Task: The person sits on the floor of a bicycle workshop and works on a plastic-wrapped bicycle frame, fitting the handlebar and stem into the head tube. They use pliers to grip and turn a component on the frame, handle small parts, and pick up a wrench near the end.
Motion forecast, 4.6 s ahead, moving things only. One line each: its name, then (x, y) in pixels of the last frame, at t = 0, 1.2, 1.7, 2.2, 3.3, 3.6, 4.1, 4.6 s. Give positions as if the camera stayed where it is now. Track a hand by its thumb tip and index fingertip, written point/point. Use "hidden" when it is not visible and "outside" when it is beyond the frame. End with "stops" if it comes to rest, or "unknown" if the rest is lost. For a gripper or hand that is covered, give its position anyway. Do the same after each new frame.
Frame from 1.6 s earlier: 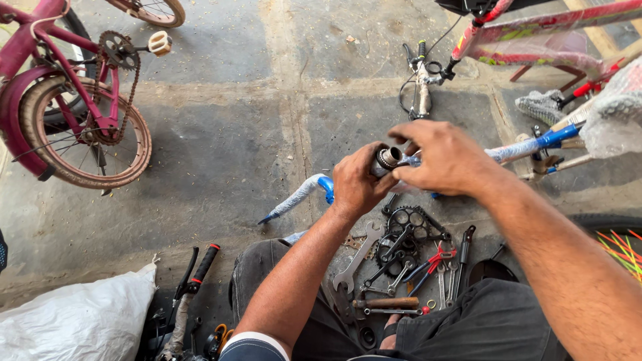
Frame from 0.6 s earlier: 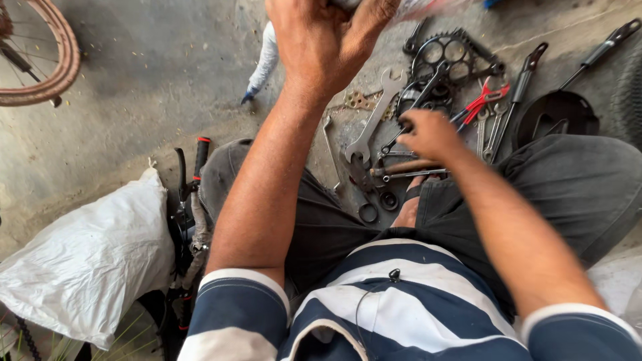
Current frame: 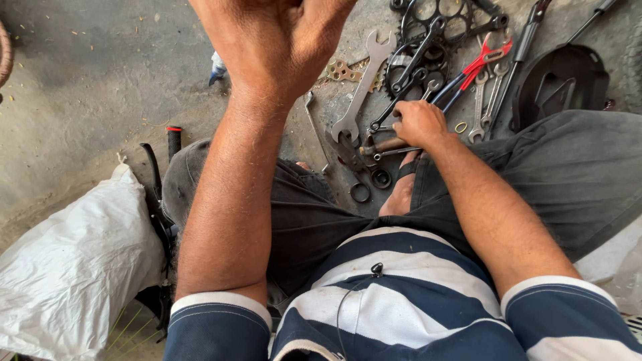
plastic-wrapped blue bicycle fork: (218, 66) (217, 37) (227, 29) (234, 23) (236, 29) (237, 25) stops
left hand: outside/(310, 15) outside unknown
right hand: (395, 125)/(396, 113) (343, 112)/(341, 104) (345, 146)/(352, 143) (348, 156)/(345, 153) outside outside outside outside

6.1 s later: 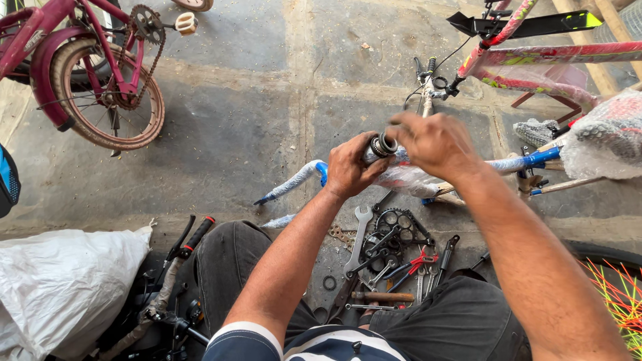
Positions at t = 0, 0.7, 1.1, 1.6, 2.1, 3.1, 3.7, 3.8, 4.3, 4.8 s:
black threaded headset ring: (385, 144) (384, 145) (384, 145) (383, 145) (394, 142) (401, 139) (396, 139) (404, 140) stops
left hand: (391, 160)/(379, 137) (389, 160)/(379, 134) (389, 161)/(379, 136) (389, 161)/(379, 136) (385, 172)/(369, 142) (358, 196)/(331, 162) (355, 190)/(328, 156) stops
right hand: (391, 135)/(395, 126) (381, 158)/(375, 125) (390, 131)/(400, 123) (396, 127)/(403, 121) (404, 142)/(402, 125) (392, 151)/(403, 125) (381, 151)/(385, 121) (392, 146)/(409, 143) (386, 151)/(394, 128) (383, 153)/(393, 118)

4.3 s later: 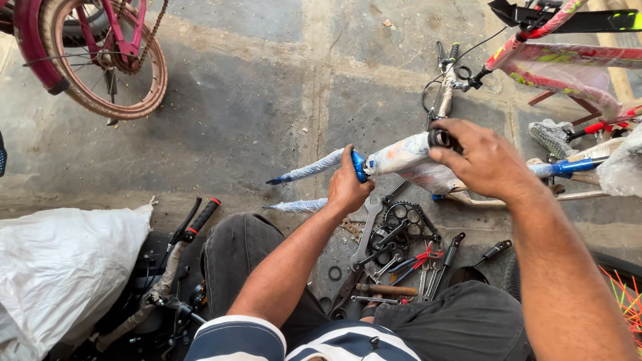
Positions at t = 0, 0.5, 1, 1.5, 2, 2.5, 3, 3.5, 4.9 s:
plastic-wrapped blue and white bicycle frame: (535, 171) (535, 171) (528, 171) (522, 171) (520, 172) (515, 173) (505, 172) stops
right hand: (422, 151)/(428, 125) (419, 153)/(429, 114) (419, 145)/(445, 113) (427, 139)/(455, 138) (432, 141)/(457, 144) (421, 141)/(449, 146) (414, 149)/(427, 132) (405, 148)/(415, 122) (411, 145)/(423, 128)

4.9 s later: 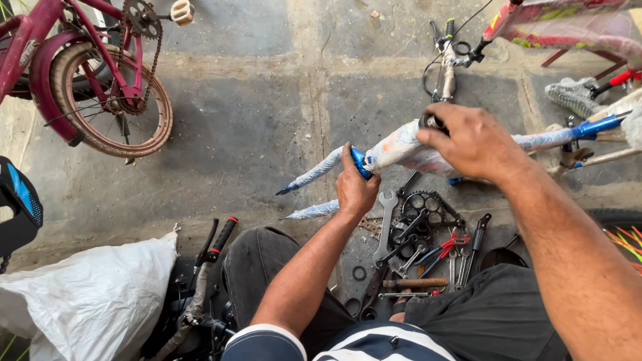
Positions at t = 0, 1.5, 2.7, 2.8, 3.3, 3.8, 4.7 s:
plastic-wrapped blue and white bicycle frame: (524, 143) (411, 153) (467, 149) (462, 149) (475, 147) (491, 151) (501, 150)
plastic-wrapped blue bicycle fork: (330, 162) (321, 158) (308, 180) (305, 182) (304, 185) (310, 198) (314, 193)
black threaded headset ring: (430, 123) hidden (400, 143) (400, 143) (400, 143) (400, 143) (415, 149)
red pliers with dark grips: (442, 250) (442, 250) (449, 246) (452, 243) (460, 240) (474, 234) (442, 166)
left hand: (375, 175)/(342, 144) (366, 167)/(332, 139) (354, 181)/(343, 155) (347, 184)/(339, 159) (349, 175)/(338, 153) (361, 187)/(351, 165) (369, 189)/(358, 168)
right hand: (410, 134)/(421, 115) (417, 128)/(422, 119) (423, 238)/(442, 252) (424, 231)/(439, 244) (450, 208)/(441, 203) (444, 258)/(415, 255) (449, 186)/(462, 161)

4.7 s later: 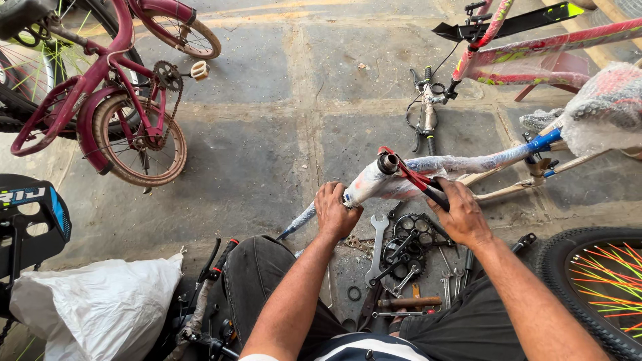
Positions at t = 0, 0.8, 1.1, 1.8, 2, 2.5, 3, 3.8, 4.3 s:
black threaded headset ring: (387, 163) (388, 169) (387, 166) (389, 170) (384, 164) (388, 169) (391, 168) (391, 169) (401, 170)
red pliers with dark grips: (415, 178) (420, 201) (419, 185) (420, 178) (412, 201) (416, 183) (420, 179) (422, 198) (436, 192)
right hand: (429, 201)/(440, 179) (430, 233)/(452, 223) (432, 209)/(447, 196) (437, 198)/(453, 178) (420, 221)/(443, 216) (431, 204)/(442, 181) (435, 199)/(447, 177) (439, 228)/(459, 220) (454, 221)/(473, 208)

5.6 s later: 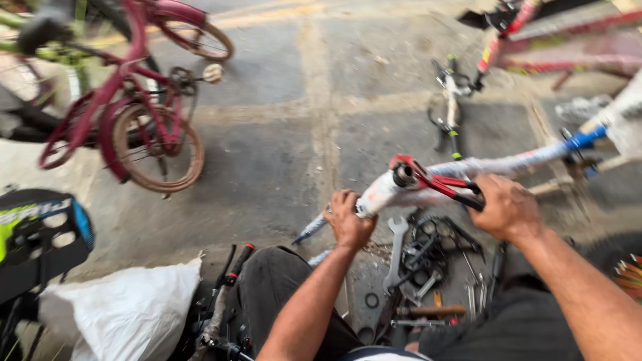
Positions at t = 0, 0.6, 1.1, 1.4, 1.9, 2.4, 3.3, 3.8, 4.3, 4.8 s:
plastic-wrapped blue and white bicycle frame: (492, 166) (495, 171) (496, 167) (497, 167) (499, 168) (496, 168) (461, 170) (448, 176) (490, 166) (497, 161)
plastic-wrapped blue bicycle fork: (318, 224) (322, 220) (323, 219) (323, 219) (318, 223) (318, 224) (312, 224) (311, 227) (334, 210) (362, 196)
black threaded headset ring: (403, 175) (408, 178) (407, 172) (406, 172) (406, 176) (406, 175) (426, 172) stops
red pliers with dark grips: (437, 183) (444, 208) (437, 186) (438, 184) (442, 198) (439, 190) (446, 245) (453, 267) (448, 271) (448, 271)
left hand: (375, 213)/(362, 200) (375, 217)/(364, 200) (375, 215)/(364, 197) (374, 215)/(363, 197) (376, 217)/(364, 202) (376, 214)/(363, 198) (360, 219)/(348, 190) (357, 221)/(346, 190) (378, 214)/(340, 190) (384, 209)/(372, 180)
right hand: (471, 200)/(479, 187) (451, 236)/(461, 223) (456, 208)/(475, 176) (454, 203)/(473, 185) (465, 230)/(484, 219) (460, 214)/(478, 205) (430, 249)/(429, 256) (432, 257)/(432, 266) (415, 194)/(441, 160) (410, 178)/(432, 155)

